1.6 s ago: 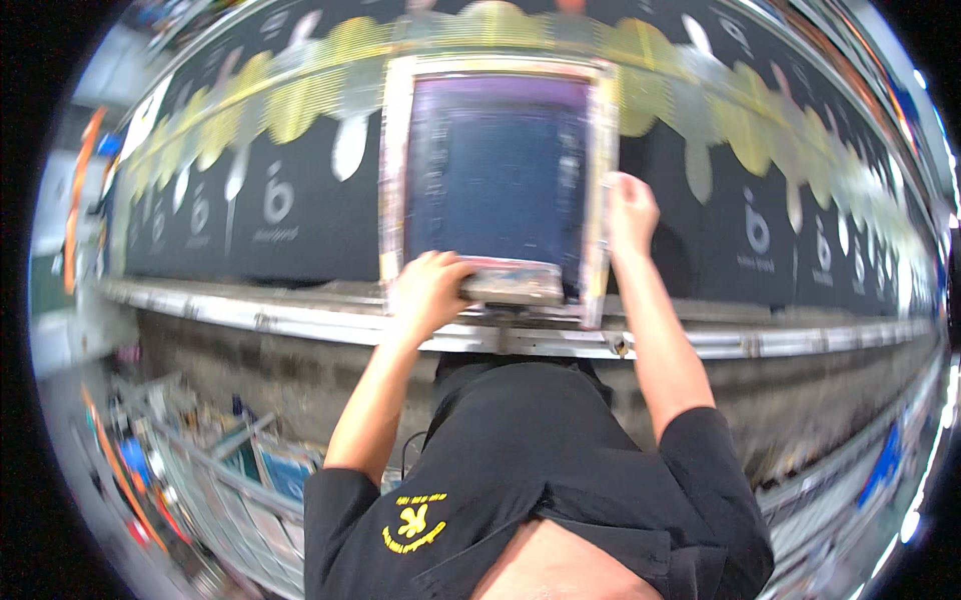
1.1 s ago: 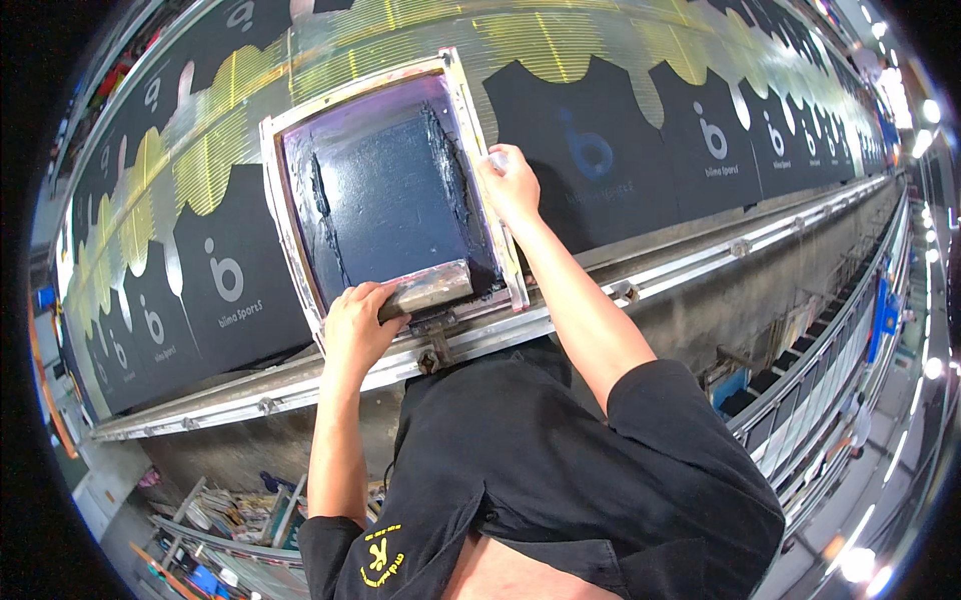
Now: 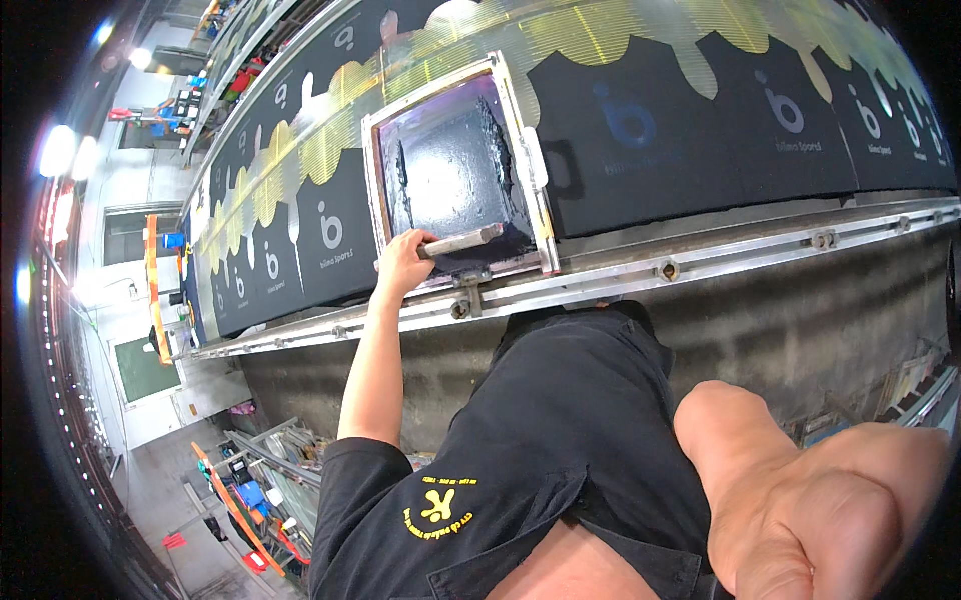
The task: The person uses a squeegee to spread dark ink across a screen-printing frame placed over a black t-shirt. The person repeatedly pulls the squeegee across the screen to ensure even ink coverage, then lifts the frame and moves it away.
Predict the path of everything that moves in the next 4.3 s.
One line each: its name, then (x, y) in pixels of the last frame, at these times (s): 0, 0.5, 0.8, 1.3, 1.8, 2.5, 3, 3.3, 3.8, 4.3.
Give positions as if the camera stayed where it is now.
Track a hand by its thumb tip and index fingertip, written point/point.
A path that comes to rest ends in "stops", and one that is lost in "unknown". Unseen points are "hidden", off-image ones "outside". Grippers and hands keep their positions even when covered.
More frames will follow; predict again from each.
ink-stained squeegee: (453, 244) (454, 246) (455, 253) (447, 202) (499, 148) (430, 175) (433, 122) (430, 126) (460, 250) (442, 200)
left hand: (427, 262)/(432, 245) (425, 263)/(431, 245) (424, 271)/(427, 251) (419, 193)/(439, 182) (482, 136)/(496, 136) (404, 186)/(407, 175) (412, 143)/(404, 138) (417, 143)/(406, 140) (433, 271)/(429, 251) (426, 222)/(411, 219)

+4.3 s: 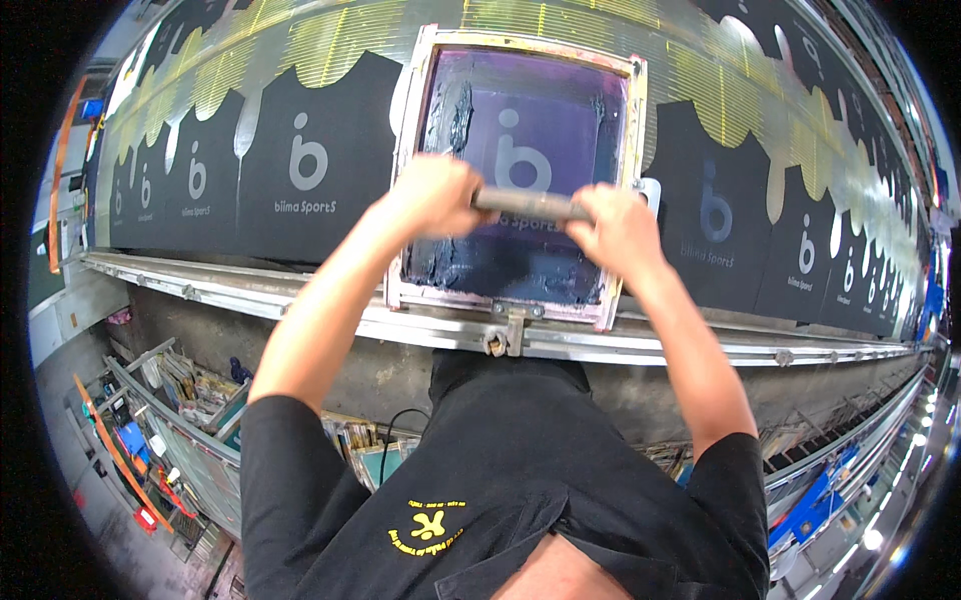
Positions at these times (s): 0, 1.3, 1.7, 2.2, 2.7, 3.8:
ink-stained squeegee: (522, 206) (500, 172) (486, 237) (522, 198) (523, 100) (310, 277)
screen-printing frame with purple mesh: (518, 177) (518, 177) (518, 177) (519, 169) (507, 188) (325, 185)
left hand: (487, 222)/(459, 205) (469, 185)/(449, 166) (475, 262)/(446, 238) (494, 220)/(462, 189) (502, 116)/(483, 97) (289, 289)/(287, 269)
right hand: (563, 227)/(579, 209) (549, 188)/(559, 178) (498, 262)/(532, 243) (612, 182)/(617, 192) (623, 180)/(625, 186) (412, 159)/(429, 150)

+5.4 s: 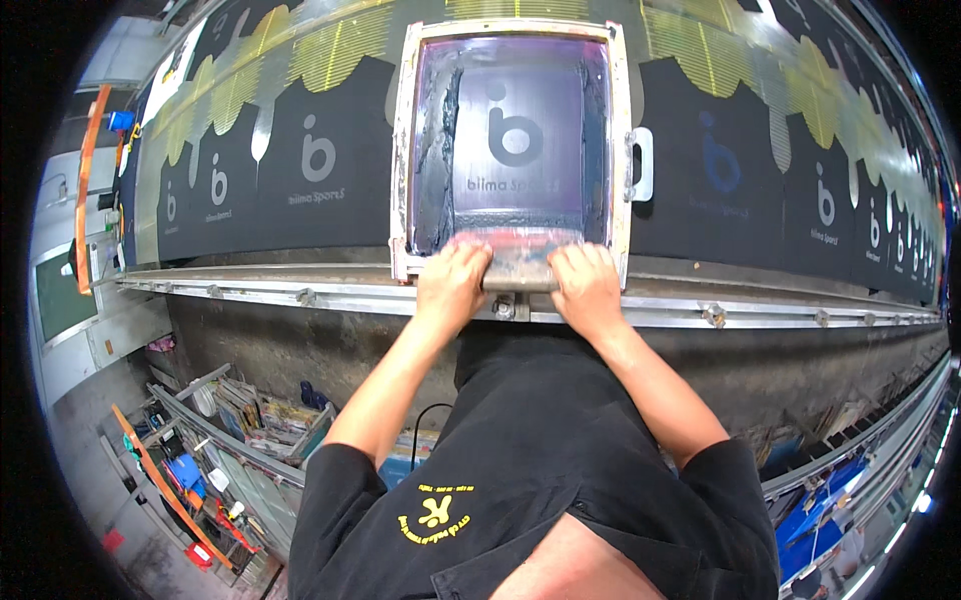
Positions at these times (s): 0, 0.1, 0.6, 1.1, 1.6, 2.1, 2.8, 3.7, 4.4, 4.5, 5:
ink-stained squeegee: (520, 264) (521, 273) (523, 49) (524, 147) (523, 158) (516, 192) (529, 128) (320, 237) (339, 68) (328, 66) (308, 199)
screen-printing frame with purple mesh: (514, 153) (514, 153) (514, 153) (514, 153) (514, 153) (514, 153) (529, 141) (350, 152) (327, 156) stops
left hand: (478, 275)/(486, 247) (479, 282)/(485, 255) (510, 73)/(484, 56) (509, 167)/(475, 148) (504, 169)/(478, 151) (499, 205)/(475, 184) (505, 143)/(489, 123) (294, 255)/(304, 226) (321, 88)/(318, 73) (314, 88)/(312, 75) (298, 207)/(292, 195)
right hand: (559, 281)/(554, 259) (562, 290)/(559, 266) (546, 68)/(568, 53) (547, 161)/(569, 140) (544, 168)/(567, 151) (562, 170)/(578, 168) (654, 102)/(653, 114) (433, 119)/(449, 115) (377, 84)/(412, 60) (333, 71)/(365, 40) (336, 205)/(340, 191)

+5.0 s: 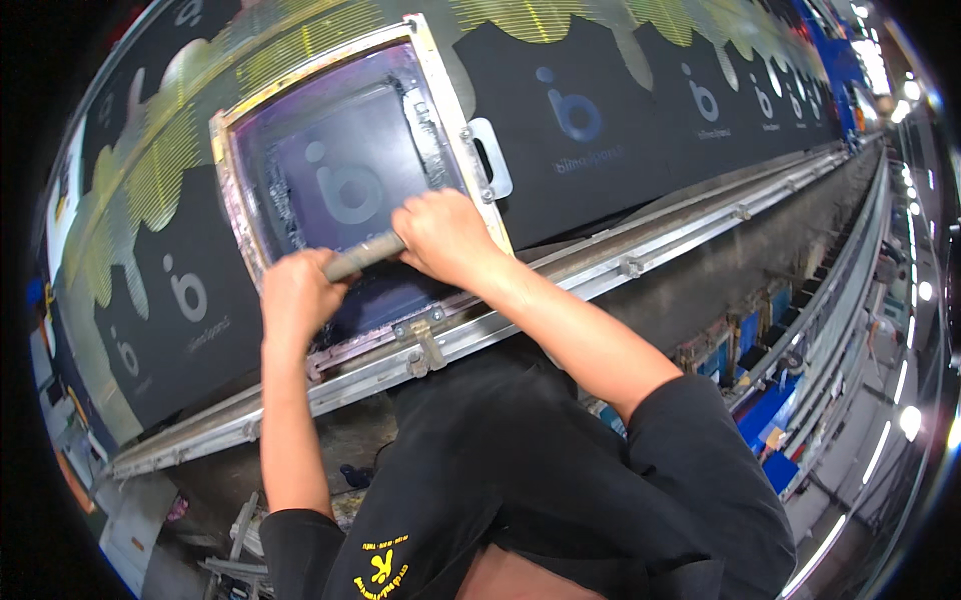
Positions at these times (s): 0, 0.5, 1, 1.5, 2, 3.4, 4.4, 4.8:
ink-stained squeegee: (362, 256) (401, 337) (332, 120) (334, 143) (390, 279) (370, 219) (212, 360) (160, 214)
screen-printing frame with purple mesh: (357, 195) (357, 195) (357, 195) (357, 195) (357, 195) (364, 190) (208, 283) (208, 287)
left hand: (348, 273)/(331, 261) (372, 361)/(359, 336) (323, 150)/(294, 143) (324, 186)/(292, 176) (369, 294)/(342, 285) (341, 255)/(331, 222) (203, 381)/(192, 362) (153, 239)/(147, 229)
right hand: (404, 250)/(411, 229) (454, 327)/(442, 303) (369, 128)/(382, 99) (365, 157)/(390, 122) (427, 268)/(429, 241) (476, 87)/(486, 100) (266, 215)/(282, 202) (264, 214)/(283, 197)

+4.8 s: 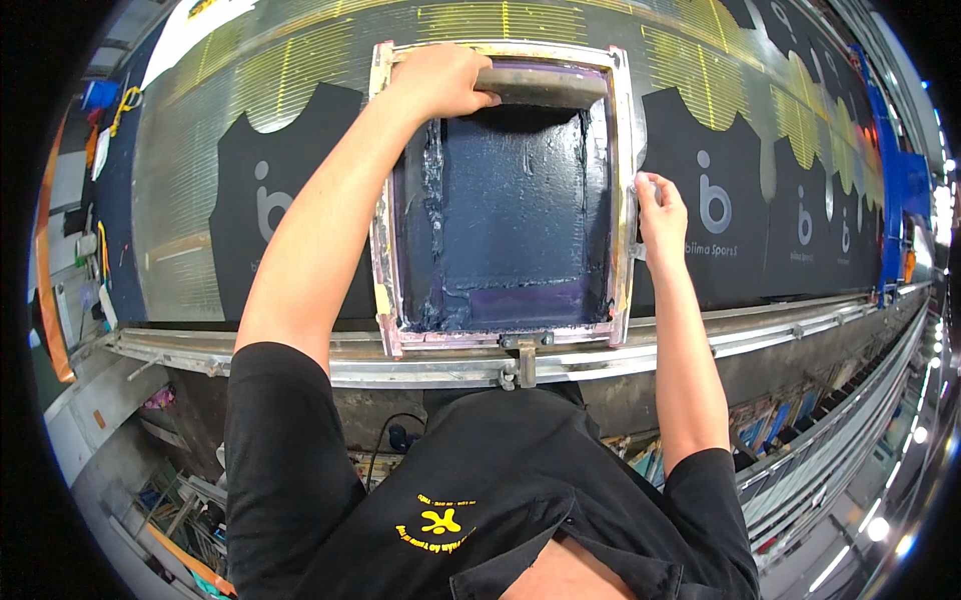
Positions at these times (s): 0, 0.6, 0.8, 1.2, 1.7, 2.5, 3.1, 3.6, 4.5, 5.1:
ink-stained squeegee: (526, 85) (525, 197) (526, 291) (537, 286) (523, 164) (522, 165) (512, 265) (527, 92) (346, 306) (293, 303)
screen-printing frame with purple mesh: (505, 198) (510, 207) (510, 207) (510, 207) (510, 207) (510, 207) (510, 207) (512, 200) (339, 205) (305, 207)
left hand: (492, 101)/(475, 83) (493, 212)/(471, 198) (477, 309)/(480, 285) (502, 302)/(483, 279) (500, 181)/(470, 159) (505, 186)/(472, 162) (490, 282)/(460, 254) (500, 112)/(478, 94) (315, 324)/(320, 296) (266, 324)/(267, 295)
right hand: (634, 176)/(645, 173) (555, 213)/(575, 190) (571, 304)/(568, 281) (578, 299)/(590, 277) (547, 179)/(573, 159) (543, 182)/(576, 162) (560, 235)/(577, 230) (645, 179)/(643, 186) (474, 161)/(490, 148) (378, 177)/(418, 158)

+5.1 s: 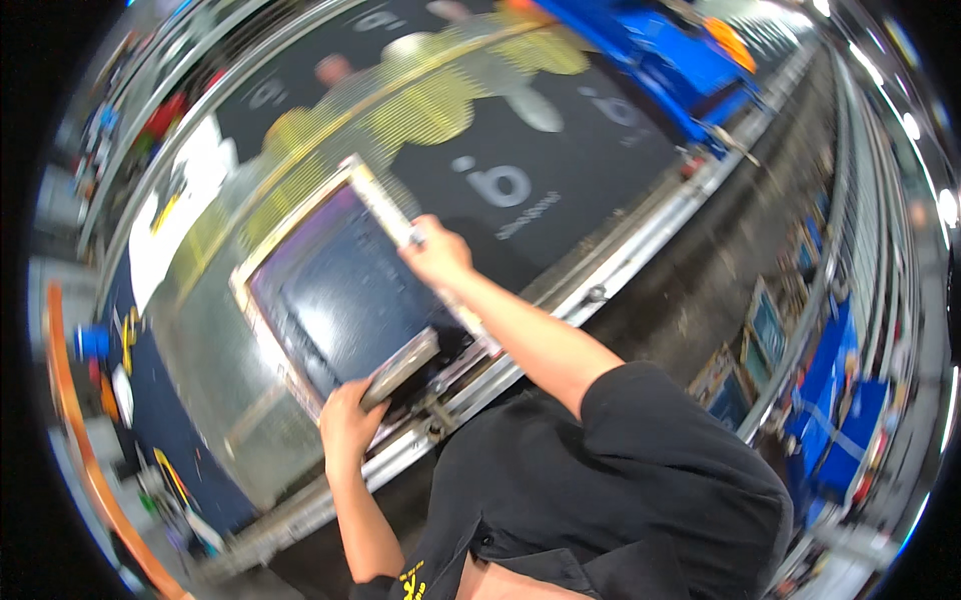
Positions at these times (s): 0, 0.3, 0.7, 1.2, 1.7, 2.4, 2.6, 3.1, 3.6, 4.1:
ink-stained squeegee: (393, 374) (381, 374) (371, 375) (383, 379) (354, 335) (336, 290) (387, 363) (387, 373) (326, 275) (323, 271)
left hand: (380, 405)/(368, 381) (366, 407)/(355, 385) (362, 409)/(349, 389) (365, 413)/(350, 393) (343, 361)/(329, 355) (328, 315)/(312, 315) (370, 383)/(357, 380) (371, 401)/(354, 393) (320, 303)/(300, 303) (318, 307)/(298, 304)
right hand: (403, 248)/(419, 225) (500, 260)/(500, 246) (711, 212)/(719, 212) (625, 263)/(631, 270) (397, 331)/(374, 301) (367, 277)/(366, 258) (424, 343)/(413, 329) (426, 355)/(413, 338) (352, 268)/(357, 245) (348, 272)/(357, 245)

